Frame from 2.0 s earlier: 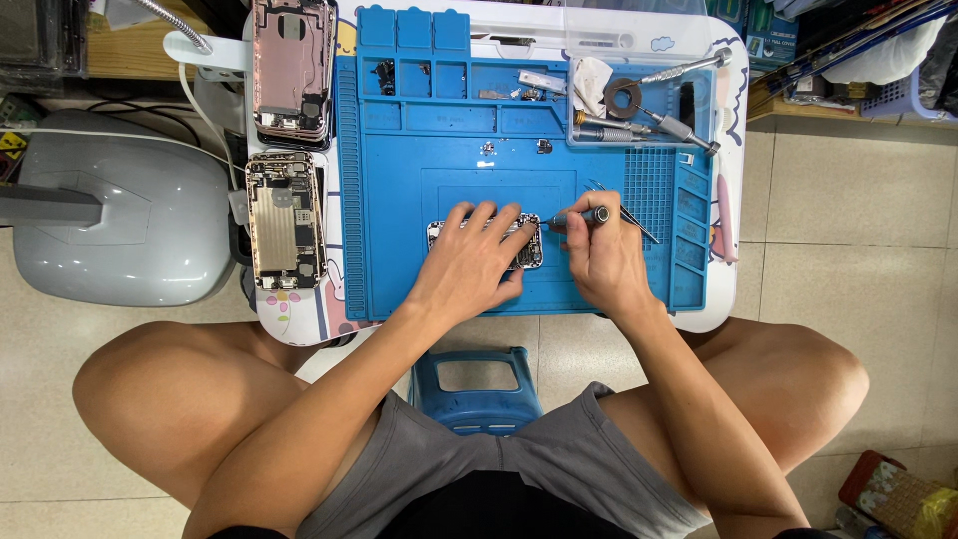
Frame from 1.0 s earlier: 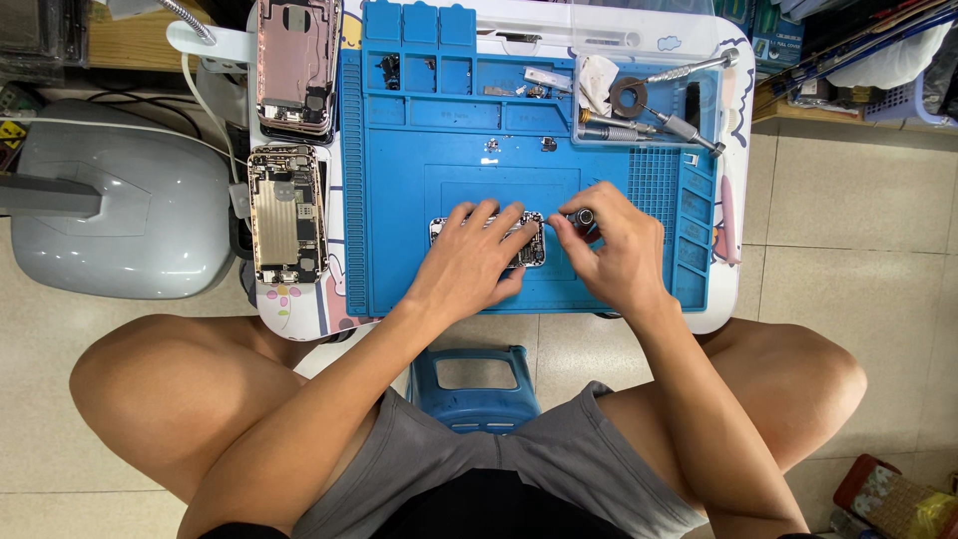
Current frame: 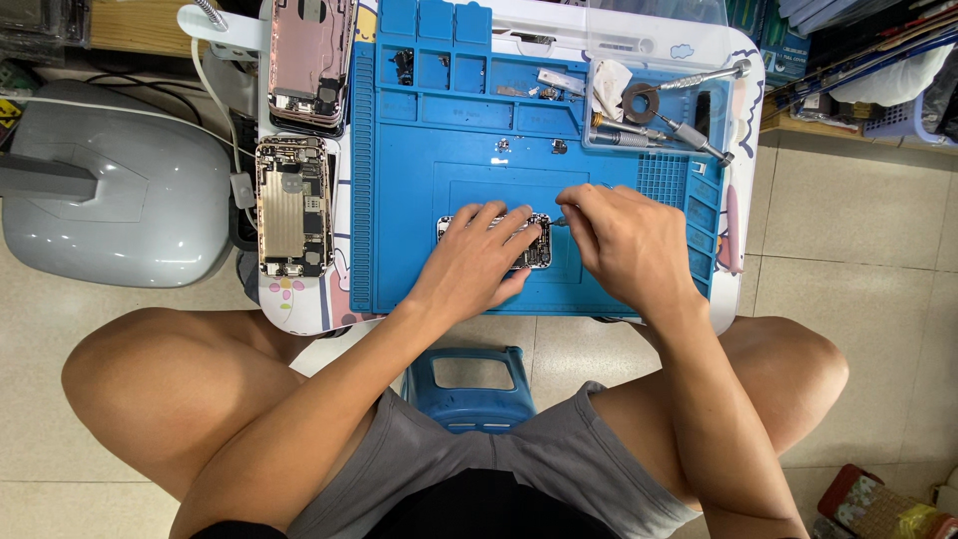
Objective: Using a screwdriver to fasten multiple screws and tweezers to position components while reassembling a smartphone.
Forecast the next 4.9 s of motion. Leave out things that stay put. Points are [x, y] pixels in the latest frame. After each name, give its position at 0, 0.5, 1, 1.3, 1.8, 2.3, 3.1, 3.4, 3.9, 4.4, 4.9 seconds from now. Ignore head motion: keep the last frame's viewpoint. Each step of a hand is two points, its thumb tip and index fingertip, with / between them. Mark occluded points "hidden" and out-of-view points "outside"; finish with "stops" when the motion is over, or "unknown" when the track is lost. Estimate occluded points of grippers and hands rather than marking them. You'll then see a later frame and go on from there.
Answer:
right hand: [572, 204]/[565, 203] [573, 208]/[565, 199] [569, 211]/[568, 208] [564, 215]/[560, 204] [570, 214]/[568, 210] [558, 209]/[557, 195] [571, 199]/[570, 188] [574, 208]/[566, 191] [571, 216]/[563, 204] [571, 211]/[570, 215] [575, 214]/[573, 222]

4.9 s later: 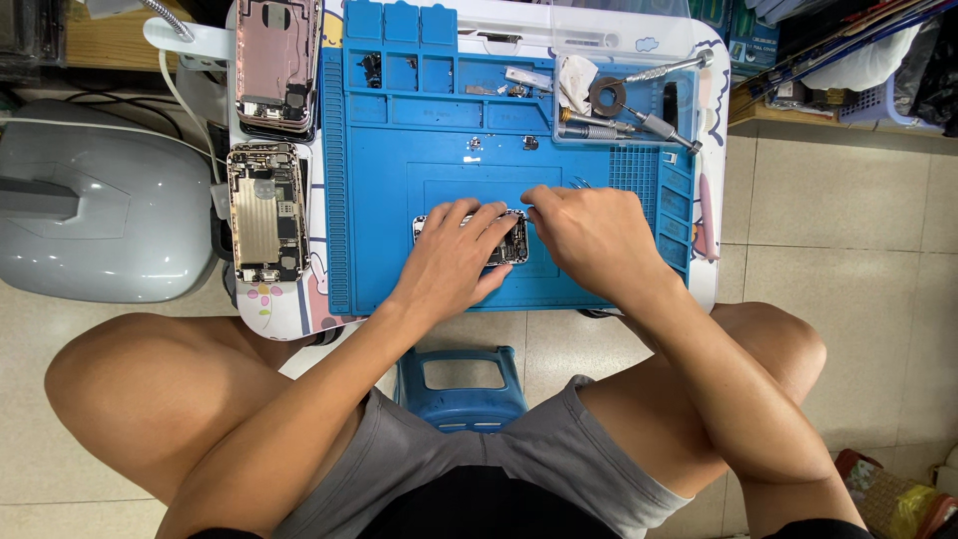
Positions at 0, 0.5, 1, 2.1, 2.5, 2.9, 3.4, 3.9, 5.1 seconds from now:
teal precision screwdriver: [531, 214] [581, 206] [734, 123] [699, 91] [693, 96] [678, 113] stops
curved metal tweezers: hidden hidden [609, 209] [609, 209] [609, 209] [609, 209] [609, 209] [593, 200] [514, 156]
gray precision screwdriver: [662, 129] [662, 129] [662, 129] [669, 85] stops
left hand: [505, 266]/[510, 223] [505, 267]/[510, 221] [509, 265]/[519, 224] [507, 264]/[517, 225] [508, 264]/[516, 224] [508, 265]/[517, 223] [506, 264]/[514, 224] [498, 262]/[502, 223] [505, 248]/[488, 203]
right hand: [544, 206]/[543, 215] [577, 196]/[569, 175] [729, 139]/[714, 117] [694, 96]/[696, 81] [682, 102]/[686, 88] [661, 117]/[663, 105] [679, 113]/[686, 95] [600, 209]/[602, 195] [518, 155]/[514, 152]

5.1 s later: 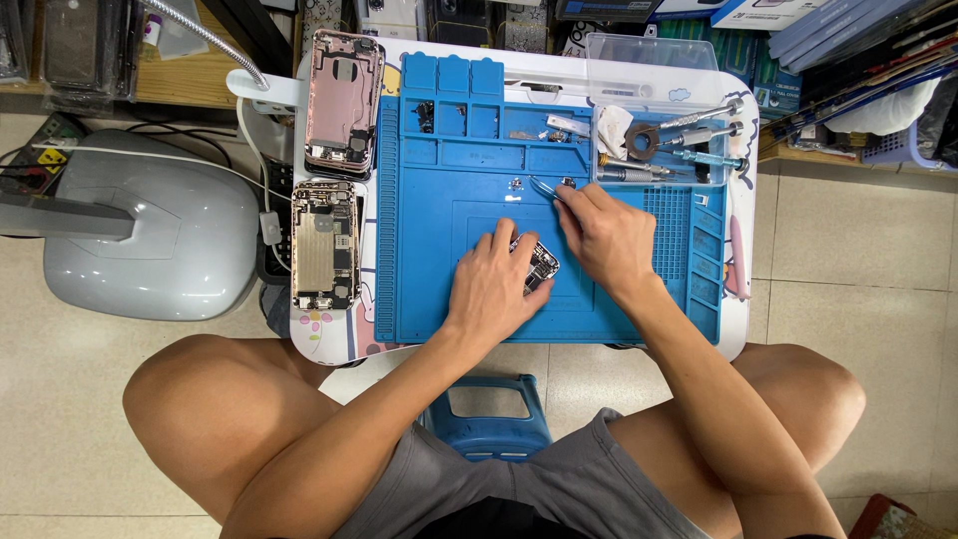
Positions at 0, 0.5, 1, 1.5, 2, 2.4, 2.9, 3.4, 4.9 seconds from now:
curved metal tweezers: [560, 199] [560, 199] [576, 205] [606, 242] [608, 240] [599, 242] [603, 243] [603, 244] [588, 248]
left hand: [546, 285]/[532, 242] [549, 285]/[531, 243] [537, 246]/[523, 222] [548, 234]/[548, 228] [539, 227]/[549, 222] [541, 229]/[549, 225] [542, 233]/[550, 230] [544, 232]/[553, 232] [539, 272]/[531, 247]
right hand: [563, 199]/[559, 195] [563, 196]/[560, 194] [572, 200]/[564, 198] [587, 233]/[578, 237] [596, 232]/[585, 232] [585, 235]/[574, 236] [589, 235]/[577, 236] [588, 238]/[576, 237] [579, 243]/[568, 239]

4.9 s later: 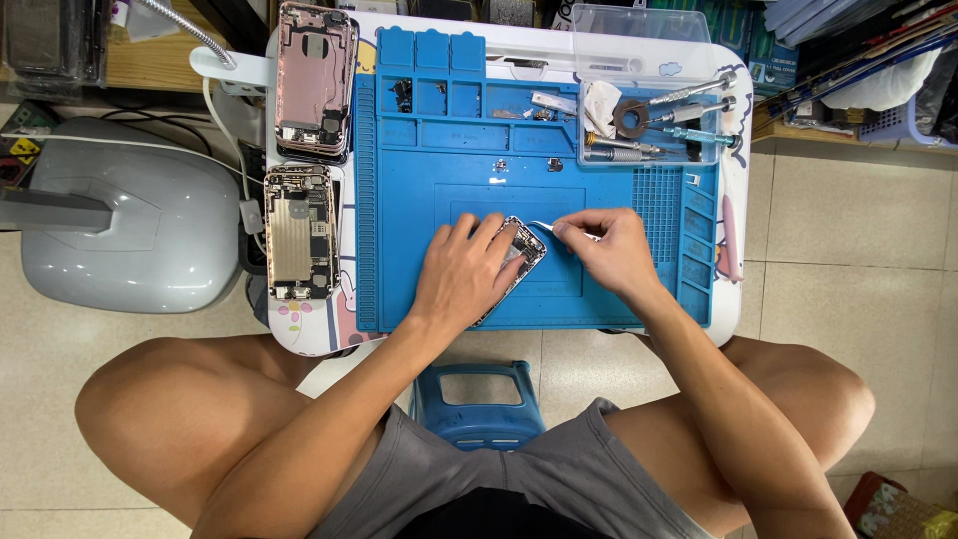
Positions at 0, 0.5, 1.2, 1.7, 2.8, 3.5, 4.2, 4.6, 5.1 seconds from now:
curved metal tweezers: [572, 231] [572, 231] [570, 231] [568, 233] [564, 237] [548, 238] [546, 230] [567, 225] [576, 219]
right hand: [562, 225]/[552, 221] [561, 226]/[550, 222] [561, 227]/[556, 228] [558, 229]/[556, 229] [553, 231]/[551, 234] [555, 237]/[552, 235] [555, 223]/[553, 224] [565, 223]/[565, 221] [572, 219]/[573, 212]

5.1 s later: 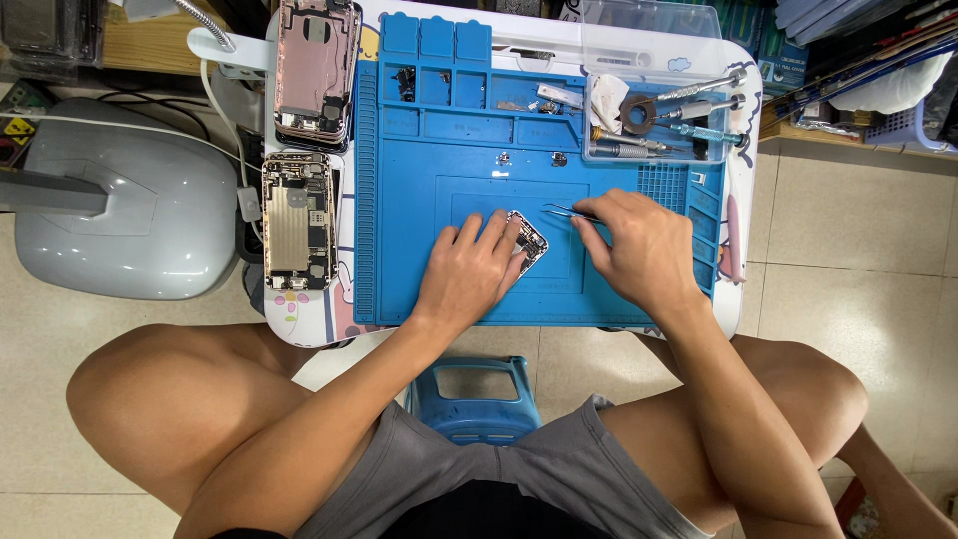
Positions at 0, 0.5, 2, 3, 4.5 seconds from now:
curved metal tweezers: [581, 216] [598, 204] [572, 165] [569, 211] [623, 254]
opened smartphone chassis: [500, 265] [501, 265] [519, 267] stops
left hand: [525, 254]/[517, 225] [525, 254]/[517, 222] [529, 288]/[508, 212] [493, 193]/[509, 198] [540, 223]/[547, 216]
right hand: [577, 215]/[578, 209] [591, 210]/[577, 200] [552, 152]/[559, 159] [547, 199]/[557, 206] [590, 239]/[607, 248]

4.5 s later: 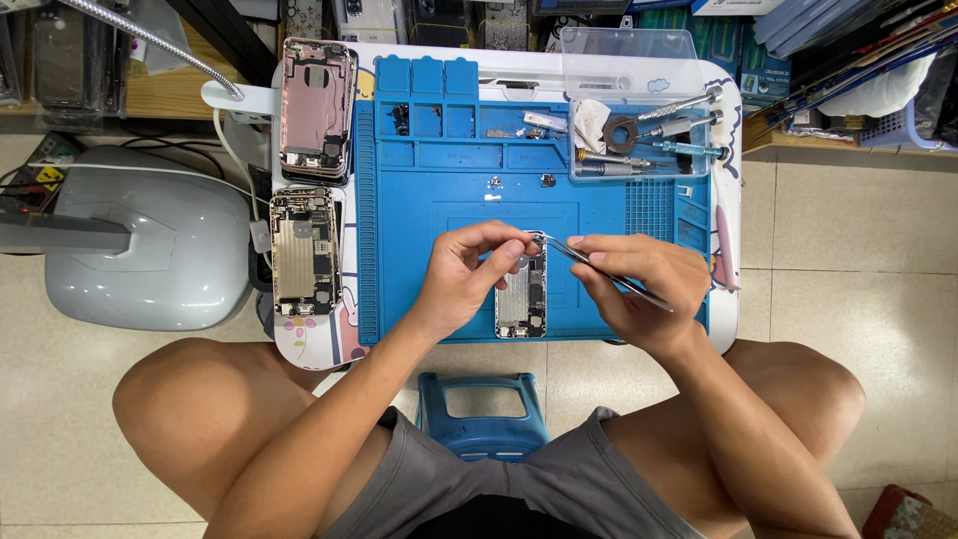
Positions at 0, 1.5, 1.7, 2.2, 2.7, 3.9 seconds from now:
curved metal tweezers: [602, 269] [582, 286] [581, 286] [581, 286] [590, 270] [572, 245]
left hand: [526, 243]/[534, 237] [530, 248]/[537, 244] [527, 249]/[535, 245] [530, 250]/[537, 247] [529, 253]/[535, 241] [508, 271]/[502, 240]
right hand: [570, 257]/[587, 265] [566, 275]/[569, 282] [565, 276]/[568, 283] [567, 275]/[570, 285] [558, 259]/[568, 266] [547, 234]/[557, 238]

